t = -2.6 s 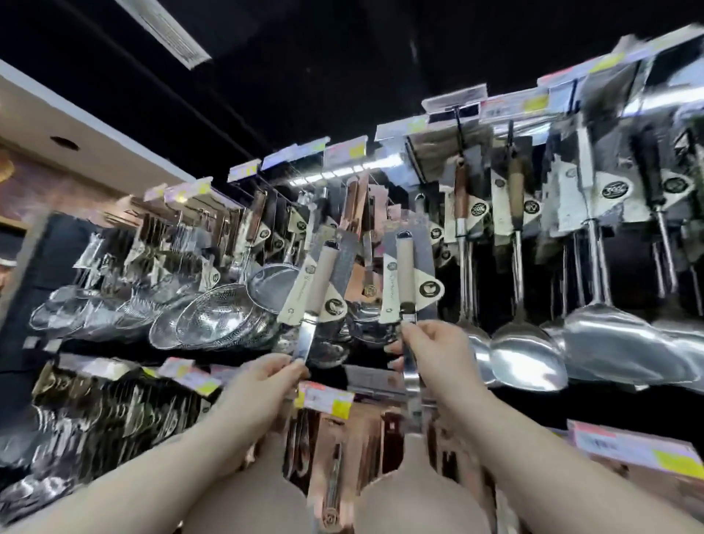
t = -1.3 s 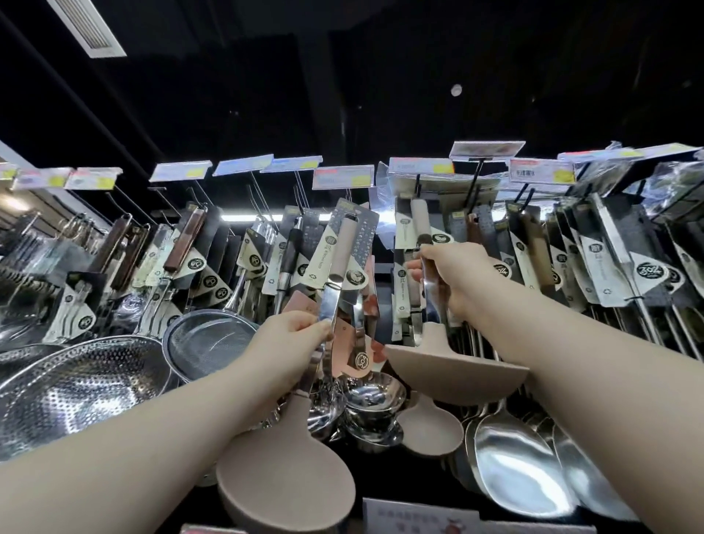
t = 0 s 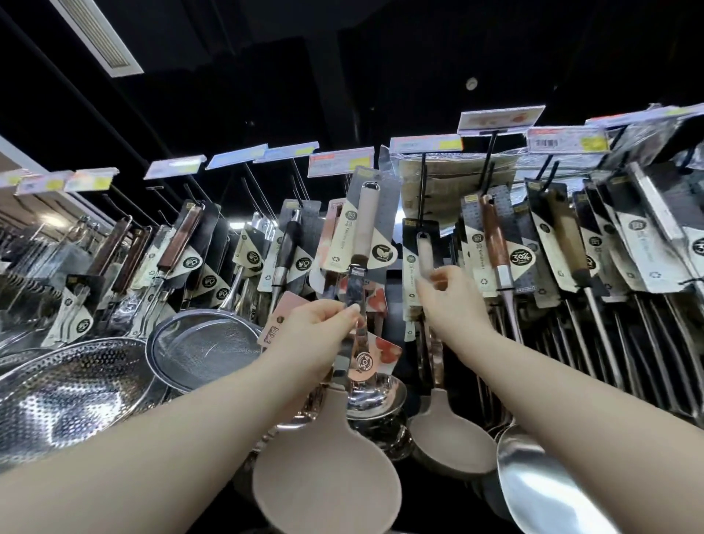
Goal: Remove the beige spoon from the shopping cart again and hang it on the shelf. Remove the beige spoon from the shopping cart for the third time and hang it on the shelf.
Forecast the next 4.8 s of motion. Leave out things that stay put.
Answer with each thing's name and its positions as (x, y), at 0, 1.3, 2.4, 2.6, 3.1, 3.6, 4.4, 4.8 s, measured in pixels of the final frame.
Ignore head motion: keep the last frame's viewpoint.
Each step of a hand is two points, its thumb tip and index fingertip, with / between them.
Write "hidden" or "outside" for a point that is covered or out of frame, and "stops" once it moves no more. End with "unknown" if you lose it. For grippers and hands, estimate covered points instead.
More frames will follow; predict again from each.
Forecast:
beige ladle with card tag: (350, 325) (447, 291) (433, 333) (427, 335) (427, 335) hidden hidden hidden
left hand: (357, 301)/(369, 323) (449, 310)/(457, 321) (398, 341)/(388, 335) (402, 347)/(384, 337) (622, 499)/(548, 428) unknown
right hand: (415, 271)/(424, 280) (426, 246)/(422, 265) (419, 308)/(424, 328) (428, 311)/(435, 311) (690, 496)/(684, 442) unknown

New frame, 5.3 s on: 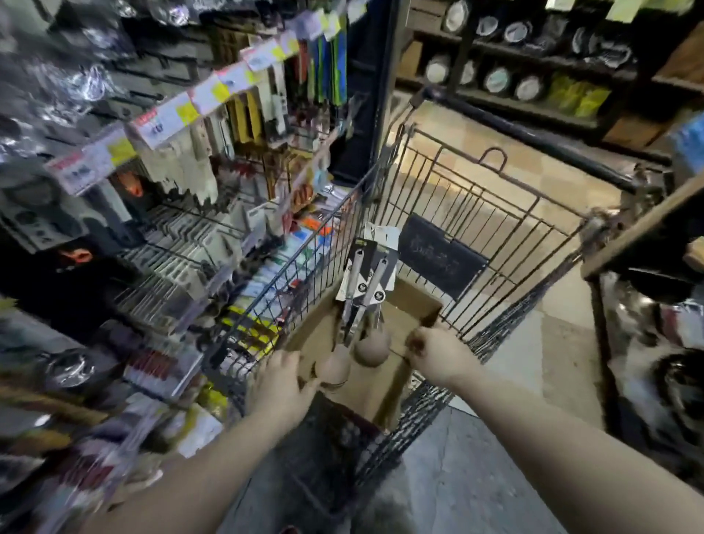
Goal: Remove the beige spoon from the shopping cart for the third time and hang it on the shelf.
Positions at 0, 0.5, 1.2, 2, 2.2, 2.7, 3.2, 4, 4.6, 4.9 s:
beige ladle with card tag: (361, 312) (361, 312) (359, 315) (364, 285) (367, 274) (289, 322) hidden hidden hidden hidden
beige ladle with card tag: (348, 308) (348, 308) (347, 305) (352, 278) (342, 265) (216, 402) hidden hidden hidden hidden
left hand: (321, 372)/(301, 354) (345, 334)/(330, 333) (349, 313)/(345, 311) (351, 292)/(354, 299) (341, 275)/(347, 287) (215, 397)/(238, 416) unknown
right hand: (407, 349)/(403, 347) (396, 320)/(397, 327) (353, 323)/(353, 329) (361, 297)/(364, 300) (362, 283)/(368, 291) (286, 323)/(294, 343) unknown

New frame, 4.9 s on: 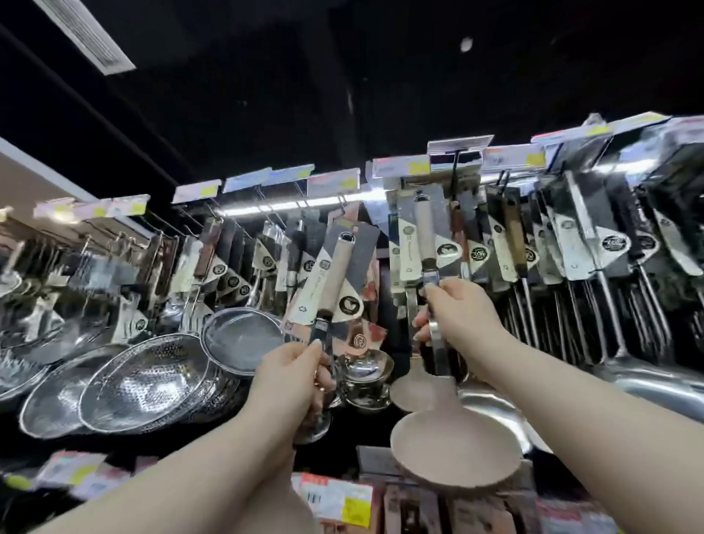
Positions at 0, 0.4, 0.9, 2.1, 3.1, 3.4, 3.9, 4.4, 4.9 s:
beige ladle with card tag: (436, 325) (417, 292) (410, 294) (410, 328) hidden hidden hidden hidden hidden
beige ladle with card tag: (312, 355) (324, 333) (328, 329) (392, 321) (412, 287) (412, 305) (407, 313) (403, 306) (403, 306)
left hand: (317, 341)/(329, 363) (329, 310)/(340, 324) (333, 308)/(344, 323) (400, 300)/(411, 314) (417, 283)/(425, 288) (419, 306)/(424, 312) (410, 326)/(408, 335) (413, 320)/(396, 309) (552, 441)/(513, 397)
right hand: (429, 287)/(422, 301) (413, 259)/(404, 275) (407, 263)/(397, 270) (382, 267)/(380, 271) (403, 234)/(408, 234) (404, 257)/(406, 256) (399, 289)/(402, 287) (406, 303)/(420, 281) (638, 448)/(659, 418)

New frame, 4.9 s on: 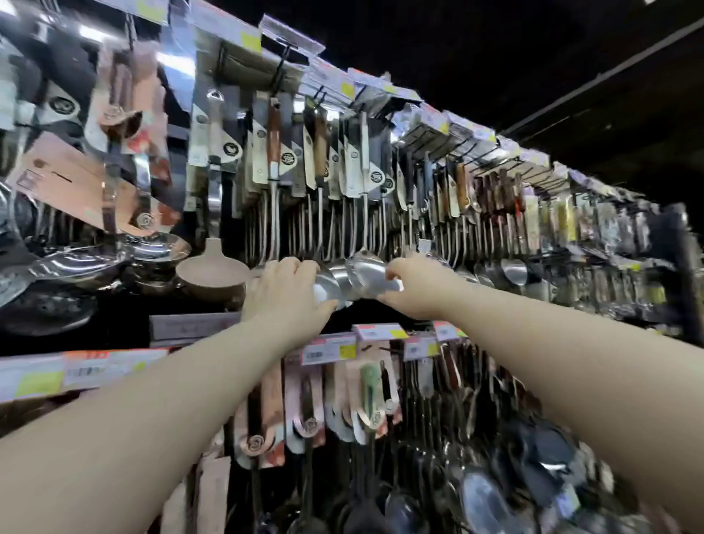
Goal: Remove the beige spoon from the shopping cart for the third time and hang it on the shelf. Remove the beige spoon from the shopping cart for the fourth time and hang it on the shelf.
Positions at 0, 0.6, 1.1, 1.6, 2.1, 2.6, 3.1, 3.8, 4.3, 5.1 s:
left hand: (335, 295)/(313, 271) outside/(652, 458) outside outside outside outside outside outside outside outside
right hand: (377, 294)/(387, 281) outside outside outside outside outside outside outside outside outside

